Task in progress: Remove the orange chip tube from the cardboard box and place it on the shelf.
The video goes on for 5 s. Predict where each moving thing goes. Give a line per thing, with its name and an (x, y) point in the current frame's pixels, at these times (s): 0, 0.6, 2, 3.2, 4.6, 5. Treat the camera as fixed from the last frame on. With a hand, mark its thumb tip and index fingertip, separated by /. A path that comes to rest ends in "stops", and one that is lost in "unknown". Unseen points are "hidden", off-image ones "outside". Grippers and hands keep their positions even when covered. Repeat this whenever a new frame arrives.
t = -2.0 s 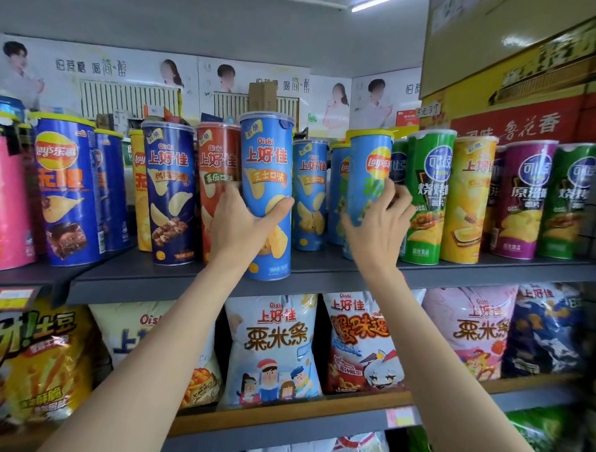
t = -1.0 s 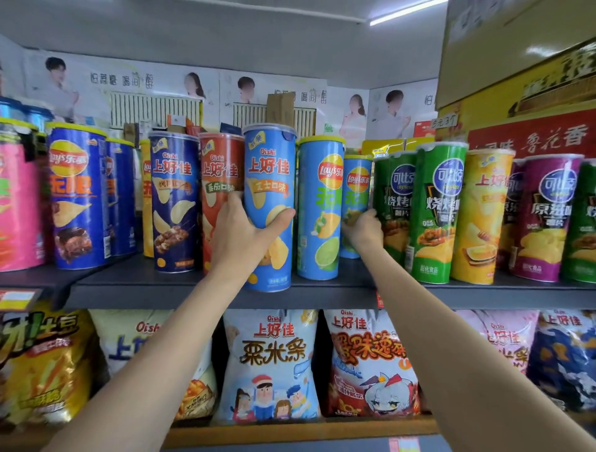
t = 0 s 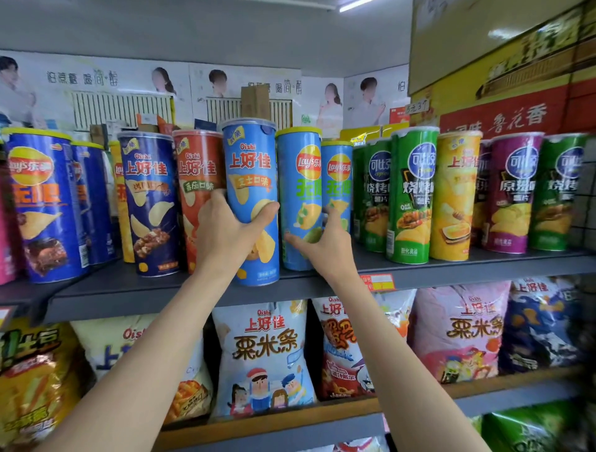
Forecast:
light blue Oishi chip tube: (252, 201) (309, 201) stops
light blue Lay's lime chip tube: (301, 199) (359, 197) (361, 194) (357, 198) stops
green Copico barbecue chip tube: (413, 196) (413, 196) (399, 194) (410, 192) (402, 197) (402, 197)
yellow Oishi chip tube: (455, 196) (455, 196) (455, 196) (450, 193) (441, 196) (441, 196)
red Oishi tomato chip tube: (198, 198) (198, 198) (198, 198) (198, 198) (218, 200) (213, 203)
left hand: (281, 203)/(244, 199) (329, 203)/(293, 196) (375, 237)/(333, 202) (423, 238)/(392, 193) (175, 247)/(136, 224) (170, 250)/(138, 219)
right hand: (283, 233)/(316, 206) (338, 232)/(375, 206) (387, 242)/(421, 209) (434, 230)/(473, 197) (188, 239)/(235, 221) (185, 244)/(231, 219)

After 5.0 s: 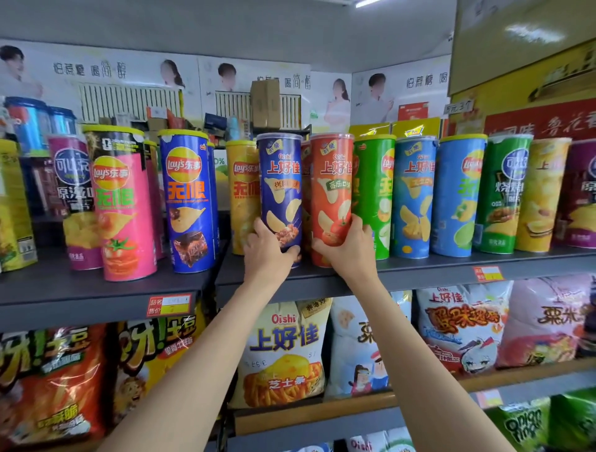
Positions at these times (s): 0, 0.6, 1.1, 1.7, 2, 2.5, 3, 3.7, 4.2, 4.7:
dark blue Lay's chip tube: (189, 201) (189, 201) (189, 201) (199, 199) (202, 195) (201, 197) (188, 198) (185, 202) stops
orange-yellow Lay's chip tube: (243, 198) (243, 198) (243, 198) (245, 193) (245, 191) (240, 197) (225, 200) (242, 200) stops
left hand: (296, 243)/(261, 215) (298, 245)/(266, 217) (299, 241)/(276, 207) (211, 236)/(160, 199) (208, 234)/(156, 200) (208, 238)/(158, 202) (210, 242)/(181, 205) (259, 240)/(211, 208) (254, 249)/(226, 214) (303, 266)/(305, 240)
right hand: (313, 238)/(348, 215) (315, 237)/(350, 218) (292, 219)/(324, 190) (222, 216)/(259, 189) (226, 219)/(265, 194) (216, 227)/(259, 199) (219, 212)/(246, 189) (270, 239)/(313, 215) (292, 229)/(330, 211) (318, 237)/(358, 216)

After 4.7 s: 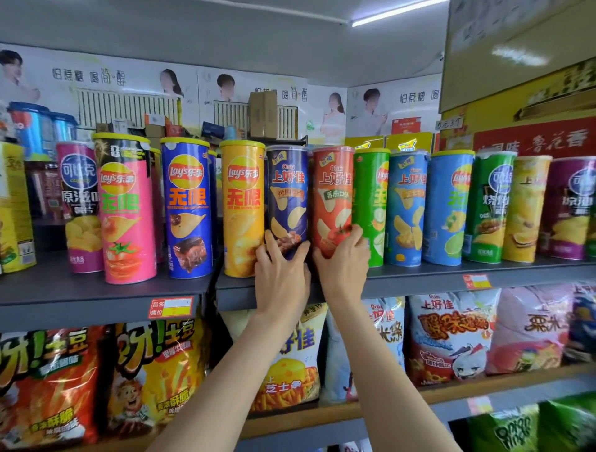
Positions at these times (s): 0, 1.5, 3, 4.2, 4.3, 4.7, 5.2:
red Oishi tomato chip tube: (332, 207) (311, 213) stops
dark blue Lay's chip tube: (188, 208) (191, 207) (163, 207) (188, 209) stops
purple Copico chip tube: (81, 207) (81, 207) (81, 207) (80, 203) (91, 206) (76, 206) (67, 206)
left hand: (300, 273)/(303, 248) (151, 259)/(111, 229) (127, 261)/(108, 236) outside outside (6, 248)/outside (79, 257)/(27, 227)
right hand: (315, 245)/(354, 226) (163, 257)/(207, 226) (137, 215)/(161, 188) (42, 228)/(89, 193) (53, 233)/(110, 201) (34, 244)/(95, 216) (83, 221)/(124, 198)

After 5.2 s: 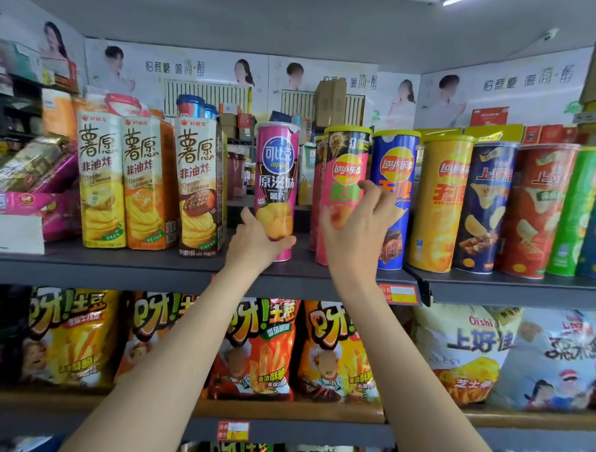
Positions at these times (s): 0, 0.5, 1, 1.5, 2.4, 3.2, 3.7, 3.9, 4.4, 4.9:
brown and white Orion chip box: (199, 186) (199, 186) (199, 186) (199, 186) (212, 188) (200, 188) (200, 188) (184, 186) stops
left hand: (294, 238)/(246, 207) (293, 244)/(252, 219) (293, 245)/(249, 217) (146, 221)/(110, 200) (168, 206)/(117, 191) (167, 210)/(109, 188) (164, 221)/(112, 195) (141, 212)/(91, 189) (125, 211)/(71, 176) (124, 214)/(65, 174)
right hand: (328, 207)/(361, 188) (314, 246)/(360, 208) (357, 238)/(377, 209) (189, 227)/(233, 196) (185, 215)/(234, 197) (168, 213)/(219, 200) (166, 219)/(216, 203) (158, 201)/(199, 175) (124, 224)/(160, 183) (131, 227)/(158, 185)

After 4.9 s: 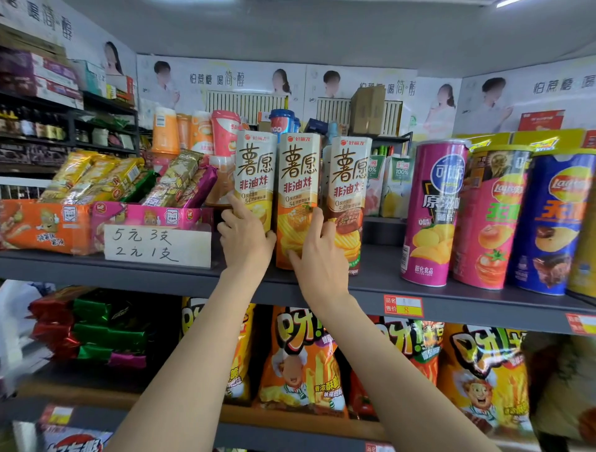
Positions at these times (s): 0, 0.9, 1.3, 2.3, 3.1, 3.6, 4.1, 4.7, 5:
orange and white Orion chip box: (298, 200) (299, 218) stops
yellow and white Orion chip box: (254, 194) (254, 196) (252, 197) (250, 219) stops
stack of green foil snack packs: (95, 331) (95, 331) (95, 331) (95, 331) (95, 331) (95, 331) (105, 321) (107, 329) (90, 334)
green and pink foil snack packs: (130, 345) (130, 345) (130, 345) (130, 345) (130, 345) (130, 345) (122, 342) (120, 353) (60, 359)
left hand: (271, 229)/(226, 190) (266, 241)/(229, 200) (261, 250)/(230, 204) (284, 415)/(280, 356) (226, 375)/(193, 330) (83, 372)/(74, 357) (88, 358)/(98, 352) (100, 368)/(101, 368) (71, 350)/(69, 350)
right hand: (291, 243)/(318, 202) (323, 246)/(369, 212) (323, 250)/(367, 216) (321, 385)/(342, 334) (245, 406)/(237, 360) (136, 385)/(148, 358) (139, 366)/(139, 363) (149, 375)/(150, 375) (102, 333)/(118, 326)

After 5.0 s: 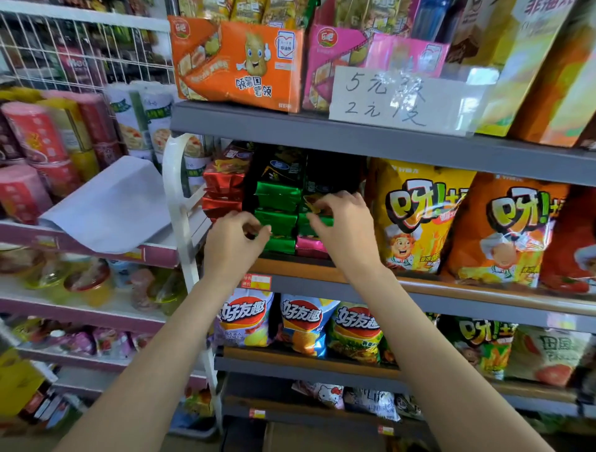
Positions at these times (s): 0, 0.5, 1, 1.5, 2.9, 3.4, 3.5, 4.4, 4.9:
stack of red foil snack packs: (225, 191) (225, 191) (227, 191) (227, 193) (227, 205) (229, 201) (229, 202) (231, 192) (224, 199)
left hand: (267, 225)/(260, 225) (246, 212)/(238, 203) (222, 220)/(227, 214) (221, 224)/(223, 210) (223, 230)/(223, 211) (208, 198)/(206, 190) (206, 201)/(203, 193) (232, 213)/(240, 205) (230, 257)/(233, 228)
right hand: (313, 208)/(319, 202) (291, 206)/(294, 191) (289, 249)/(286, 240) (280, 243)/(280, 227) (264, 235)/(263, 225) (244, 206)/(242, 182) (248, 207)/(245, 187) (283, 204)/(281, 202) (301, 243)/(304, 225)

